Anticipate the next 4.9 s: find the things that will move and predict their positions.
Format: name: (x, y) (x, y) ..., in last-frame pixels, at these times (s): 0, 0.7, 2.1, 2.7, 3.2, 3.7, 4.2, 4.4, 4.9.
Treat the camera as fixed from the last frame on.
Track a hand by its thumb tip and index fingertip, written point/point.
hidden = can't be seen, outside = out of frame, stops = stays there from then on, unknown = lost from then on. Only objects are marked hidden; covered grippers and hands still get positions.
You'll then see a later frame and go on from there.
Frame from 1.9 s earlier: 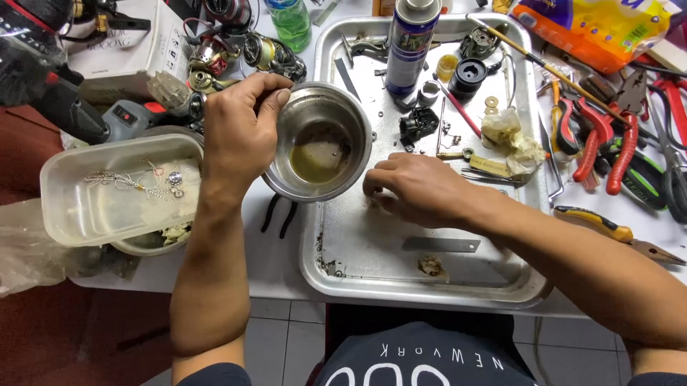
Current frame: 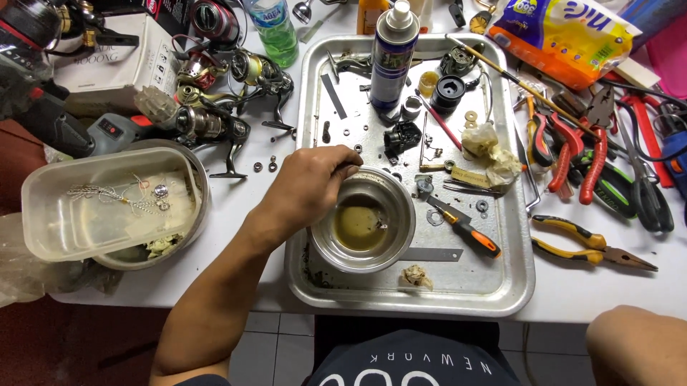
small brown-stained tissue wad: (415, 277) (412, 277) (322, 165) (276, 134) (217, 135) (190, 128) hidden hidden hidden
translucent plastic container: (110, 203) (110, 203) (110, 203) (110, 203) (106, 200) (81, 182) (31, 179) (67, 189) (110, 195)
left hand: (351, 165)/(361, 161) (354, 179)/(355, 173) (292, 152)/(288, 148) (208, 219)/(198, 194) (141, 254)/(148, 237) (98, 238)/(119, 230) (54, 235)/(69, 229) (96, 242)/(110, 226) (140, 244)/(154, 221)

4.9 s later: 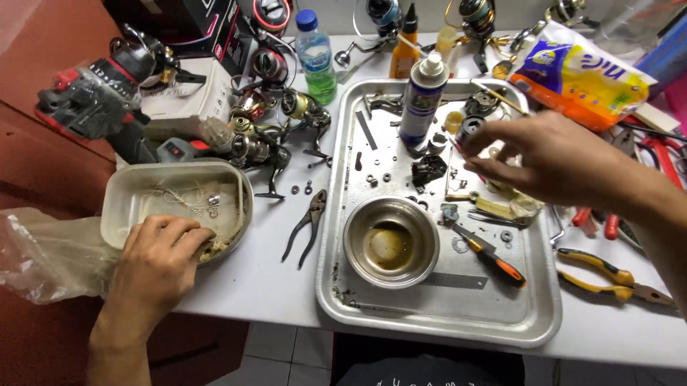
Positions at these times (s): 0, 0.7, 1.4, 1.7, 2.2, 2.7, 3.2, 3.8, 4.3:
small steel bowl with solvent: (391, 242) (391, 242) (391, 242) (391, 242) (391, 242) (391, 242) (391, 242) (402, 255) (401, 254)
large crumpled yellowish tissue: (513, 199) (512, 184) (492, 219) (502, 230) (489, 209) (533, 165) (506, 184) stops
left hand: (193, 251)/(208, 231) (316, 227)/(313, 205) (476, 199)/(479, 188) (480, 213)/(489, 201) (469, 205)/(481, 188) (388, 190)/(378, 180) (381, 206)/(385, 201) (396, 224)/(404, 205) (399, 215)/(403, 205)
right hand: (470, 169)/(463, 158) (510, 193)/(527, 187) (502, 212)/(484, 184) (485, 223)/(478, 196) (487, 209)/(487, 184) (531, 160)/(540, 149) (531, 153)/(542, 139) (512, 164)/(522, 152) (488, 180)/(496, 170)

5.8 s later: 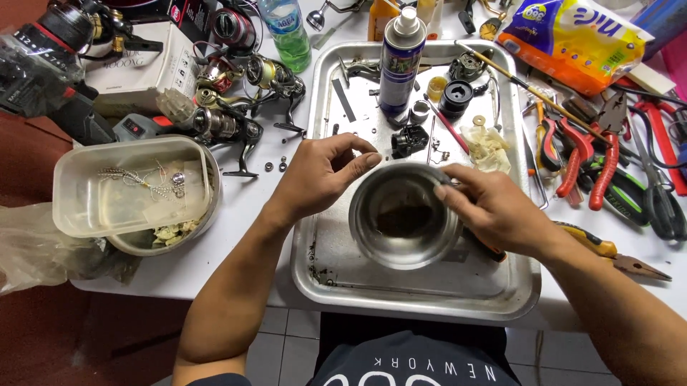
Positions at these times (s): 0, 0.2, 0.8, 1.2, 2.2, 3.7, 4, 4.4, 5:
small steel bowl with solvent: (405, 216) (415, 223) (414, 219) (399, 214) (373, 199) (373, 214) stops
left hand: (377, 157)/(376, 156) (374, 156)/(374, 156) (362, 152)/(360, 148) (316, 122)/(338, 138) (336, 141)/(334, 142) (349, 169)/(348, 162) (347, 164)/(345, 159) (342, 145)/(341, 143) (327, 132)/(323, 141)
right hand: (441, 191)/(424, 181) (447, 190)/(426, 182) (446, 188)/(430, 179) (433, 192)/(420, 180) (406, 178)/(391, 166) (427, 145)/(419, 119) (427, 143)/(418, 118) (442, 139)/(435, 104) (502, 111)/(502, 68)

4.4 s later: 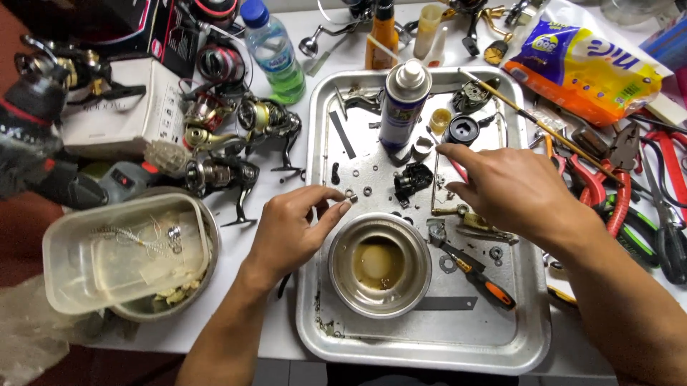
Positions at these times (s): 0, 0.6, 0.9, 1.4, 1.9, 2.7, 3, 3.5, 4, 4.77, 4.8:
small steel bowl with solvent: (379, 265) (379, 265) (379, 265) (379, 265) (380, 266) (465, 190) (523, 160) (417, 269) (372, 290) stops
small black reel lever: (335, 173) (335, 173) (335, 173) (335, 173) (335, 173) (335, 173) (335, 173) (335, 173) (335, 173) (371, 209) (375, 215)
left hand: (347, 208)/(345, 200) (330, 191)/(326, 198) (325, 181)/(322, 177) (288, 212)/(316, 198) (322, 214)/(317, 223) (313, 205)/(310, 211) (331, 204)/(326, 200) (339, 165)/(334, 160) (330, 176)/(332, 156) (370, 229)/(372, 166) (374, 236)/(377, 170)
right hand: (451, 189)/(442, 148) (516, 170)/(514, 119) (518, 182)/(511, 132) (484, 206)/(472, 156) (409, 230)/(404, 215) (519, 171)/(514, 151) (576, 141)/(588, 116) (450, 239)/(442, 224) (409, 256)/(396, 245) (414, 240)/(403, 228) (414, 239)/(402, 229)

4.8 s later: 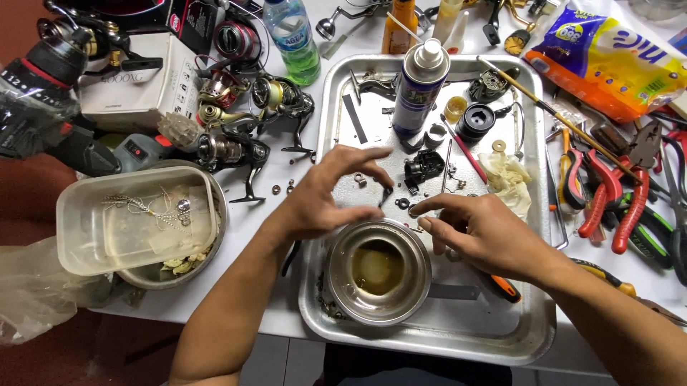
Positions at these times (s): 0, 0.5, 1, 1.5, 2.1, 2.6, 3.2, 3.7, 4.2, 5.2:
small black reel lever: (384, 196) (399, 237) (400, 249) (382, 255) (380, 279) (385, 283) (380, 281) hidden hidden (374, 274)
long wooden-handled paintbrush: (558, 118) (558, 118) (558, 118) (558, 118) (558, 118) (558, 118) (558, 118) (558, 118) (562, 120) (555, 192)
left hand: (383, 216)/(390, 149) (396, 258)/(412, 173) (396, 264)/(402, 227) (373, 257)/(371, 244) (372, 280)/(374, 272) (380, 278)/(377, 277) (369, 273)/(373, 275) (367, 270)/(362, 277) (366, 269)/(360, 276) (363, 264)/(366, 263)
right hand: (423, 223)/(411, 212) (423, 240)/(411, 217) (411, 250)/(400, 245) (422, 246)/(421, 215) (420, 254)/(411, 235) (418, 263)/(411, 242) (417, 262)/(414, 236) (493, 225)/(495, 203) (559, 108)/(580, 107) unknown

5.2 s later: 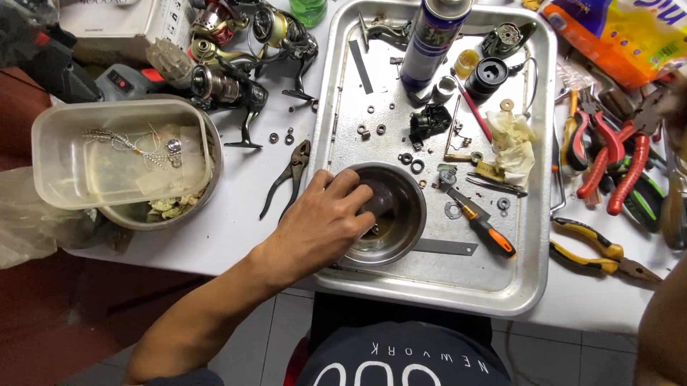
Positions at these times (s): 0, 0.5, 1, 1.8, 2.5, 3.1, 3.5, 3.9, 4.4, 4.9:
long wooden-handled paintbrush: (569, 145) (562, 196) (521, 191) (517, 198) (516, 217) (514, 205) (512, 208) (517, 205) (512, 217) (506, 198)

